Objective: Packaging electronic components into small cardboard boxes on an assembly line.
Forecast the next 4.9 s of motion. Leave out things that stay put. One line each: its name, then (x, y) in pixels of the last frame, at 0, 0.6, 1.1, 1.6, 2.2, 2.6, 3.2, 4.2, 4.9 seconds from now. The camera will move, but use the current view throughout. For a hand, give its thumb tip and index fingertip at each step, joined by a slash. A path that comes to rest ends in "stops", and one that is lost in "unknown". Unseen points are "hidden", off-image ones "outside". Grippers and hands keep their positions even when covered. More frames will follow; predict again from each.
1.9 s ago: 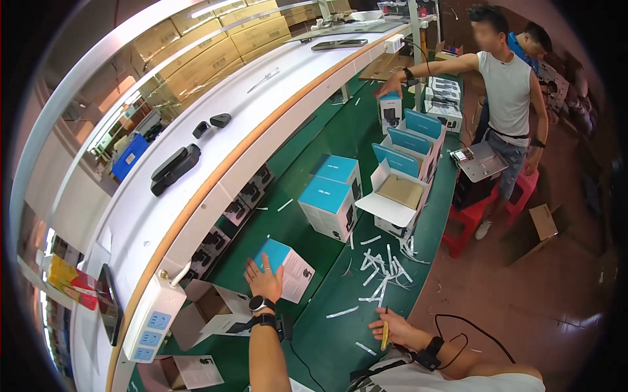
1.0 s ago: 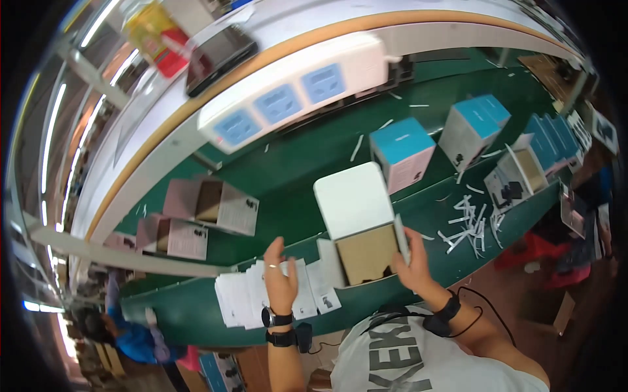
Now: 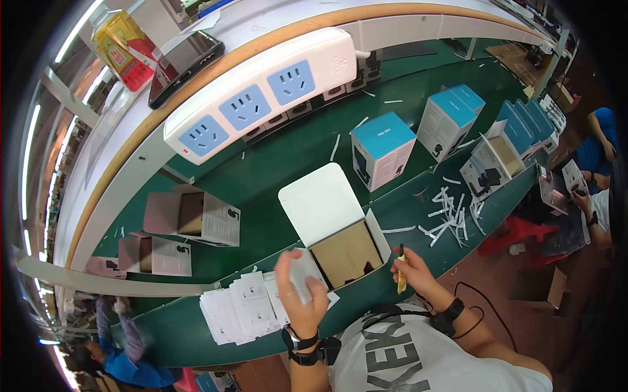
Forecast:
white product box with teal lid: (339, 245) (342, 240) (341, 238) (343, 240) (344, 238) (346, 237) (350, 236) (339, 234) (324, 237)
small yellow-handled blade tool: (400, 270) (382, 236) (375, 220) (387, 228) (387, 221) (392, 225) (389, 221) (381, 235) (359, 236)
left hand: (311, 283)/(276, 261) (361, 275)/(330, 247) (374, 277)/(361, 244) (376, 279)/(364, 246) unknown
right hand: (397, 262)/(393, 254) (369, 243)/(372, 227) (373, 230)/(377, 222) (378, 234)/(382, 228) (379, 233)/(383, 225) (386, 238)/(388, 230) (379, 238)/(385, 229) (333, 255)/(332, 251) (318, 266)/(315, 258)

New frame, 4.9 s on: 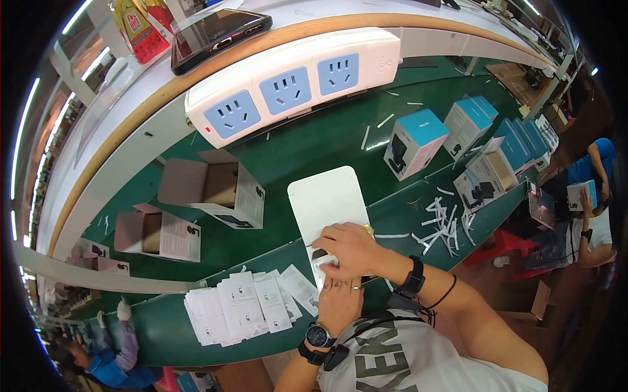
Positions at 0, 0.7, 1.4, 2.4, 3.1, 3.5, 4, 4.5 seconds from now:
white product box with teal lid: (332, 230) (330, 241) (314, 266) (311, 293) (299, 283) (306, 277) stops
small yellow-handled blade tool: (367, 230) (410, 220) (373, 273) (291, 271) (327, 280) (384, 289) (353, 305) (352, 308)
white tape backing strip: hidden hidden (315, 285) (307, 298) (324, 306) hidden hidden hidden
left hand: (361, 290)/(356, 269) (348, 295)/(347, 265) (328, 288)/(331, 276) (325, 310)/(329, 294) (325, 311)/(326, 296) (326, 302)/(307, 278) (295, 308)/(285, 291) (295, 312)/(289, 292)
right hand: (324, 258)/(322, 250) (396, 224)/(396, 201) (359, 284)/(363, 277) (282, 285)/(282, 280) (315, 292)/(311, 283) (365, 294)/(363, 266) (338, 301)/(337, 288) (347, 304)/(341, 290)

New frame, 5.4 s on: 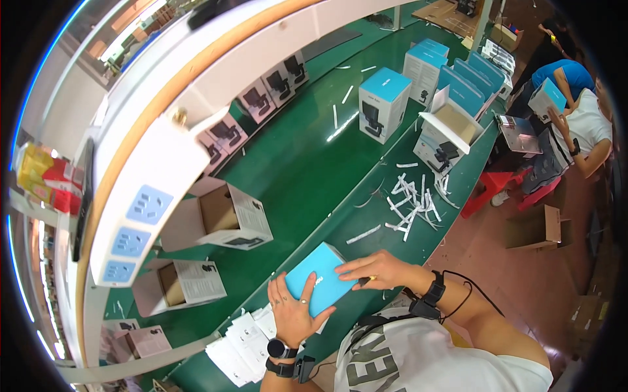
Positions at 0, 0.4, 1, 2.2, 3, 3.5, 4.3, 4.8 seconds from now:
white product box with teal lid: (320, 278) (309, 203) (318, 146) stops
white product box with teal lid: (222, 216) (222, 216) (247, 211) (288, 283) (303, 276) (303, 276) (313, 278) (307, 277)
small yellow-handled blade tool: (367, 279) (379, 248) (396, 266) (350, 270) (393, 276) (380, 268) (368, 263) (360, 260)
white paper leaflet: hidden hidden hidden (283, 319) (280, 357) hidden hidden hidden
left hand: (332, 309)/(313, 279) (305, 219)/(279, 195) (242, 211)/(229, 209) (291, 328)/(284, 333) (283, 347)/(259, 335) (304, 312)/(264, 309) (315, 307)/(296, 297) (361, 310)/(306, 286)
right hand: (354, 293)/(342, 281) (362, 252)/(361, 246) (388, 259)/(385, 253) (346, 275)/(336, 252) (386, 274)/(380, 263) (370, 277)/(358, 256) (342, 279)/(348, 255) (347, 271)/(344, 257)

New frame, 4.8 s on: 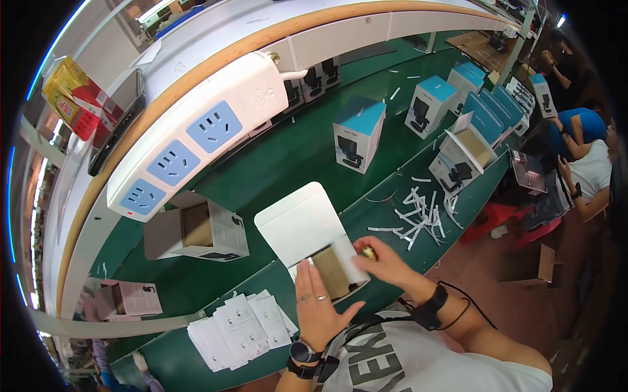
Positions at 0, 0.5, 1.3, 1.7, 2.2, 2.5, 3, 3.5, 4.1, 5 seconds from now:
white product box with teal lid: (319, 257) (318, 253) (319, 254) (319, 254) (319, 255) (317, 243) (308, 258) (304, 262) (289, 300) (288, 314)
small yellow-handled blade tool: (368, 253) (363, 232) (368, 232) (364, 233) (407, 233) (367, 236) (308, 280) (359, 234) (352, 302) (271, 302)
white tape backing strip: hidden hidden hidden hidden hidden hidden hidden hidden (301, 314) (291, 322)
right hand: (354, 260)/(354, 248) (354, 238)/(359, 230) (357, 243)/(363, 238) (356, 243)/(360, 236) (399, 243)/(396, 228) (320, 267)/(318, 257) (306, 284)/(303, 279) (342, 240)/(345, 227) (340, 313)/(334, 306) (265, 318)/(264, 311)

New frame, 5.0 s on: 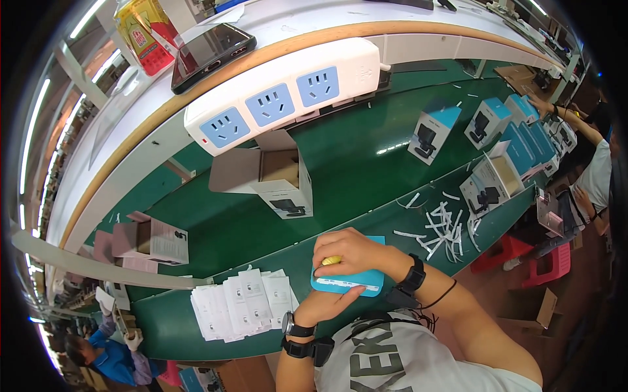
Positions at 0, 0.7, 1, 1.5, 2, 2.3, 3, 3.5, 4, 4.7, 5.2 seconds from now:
white product box with teal lid: (349, 272) (341, 267) (340, 263) (331, 261) (329, 260) (326, 262) (318, 260) (319, 261) (242, 223) (242, 215) (242, 215)
white product box with teal lid: (275, 178) (275, 178) (275, 178) (275, 178) (275, 178) (275, 178) (275, 178) (275, 178) (275, 178) (307, 181) (329, 250)
small yellow-handled blade tool: (331, 261) (370, 252) (445, 231) (381, 282) (373, 290) (362, 300) (356, 288) (353, 287) (397, 284) (380, 263) (380, 274)
white tape backing strip: (345, 284) (360, 280) hidden hidden hidden hidden hidden hidden hidden hidden hidden
left hand: (360, 295)/(362, 276) (359, 296)/(359, 279) (355, 288)/(342, 266) (316, 291)/(303, 269) (315, 293)/(308, 272) (348, 288)/(343, 259) (320, 292)/(317, 257) (333, 287)/(326, 248) (245, 220)/(226, 201) (297, 201)/(307, 196) (254, 292)/(240, 285)
right hand: (320, 276)/(321, 269) (361, 265)/(360, 253) (432, 236)/(437, 229) (359, 285)/(360, 262) (366, 284)/(360, 271) (359, 294)/(349, 281) (343, 286)/(340, 274) (340, 286)/(340, 276) (392, 273)/(395, 260) (372, 257)/(368, 248) (360, 263)/(363, 244)

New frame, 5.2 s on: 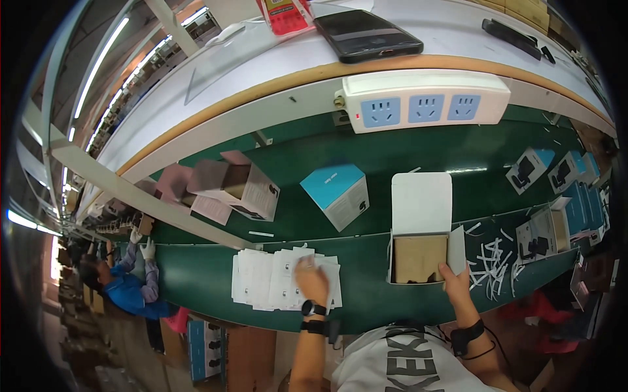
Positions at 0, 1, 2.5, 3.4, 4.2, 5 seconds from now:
white product box with teal lid: (422, 247) (405, 252) (411, 244) (412, 244) (415, 246) (411, 238)
small yellow-handled blade tool: (452, 285) (445, 304) (456, 251) (457, 259) (469, 300) (398, 260)
white paper leaflet: (306, 261) (347, 273) hidden hidden hidden hidden
left hand: (324, 269)/(313, 257) (365, 276)/(359, 259) (424, 295)/(424, 256) (425, 296)/(426, 257) (427, 299)/(426, 265) (405, 306)/(417, 287)
right hand: (441, 269)/(448, 251) (433, 305)/(433, 297) (445, 252)/(451, 247) (444, 262)/(451, 256) (458, 308)/(461, 298) (398, 266)/(400, 259)

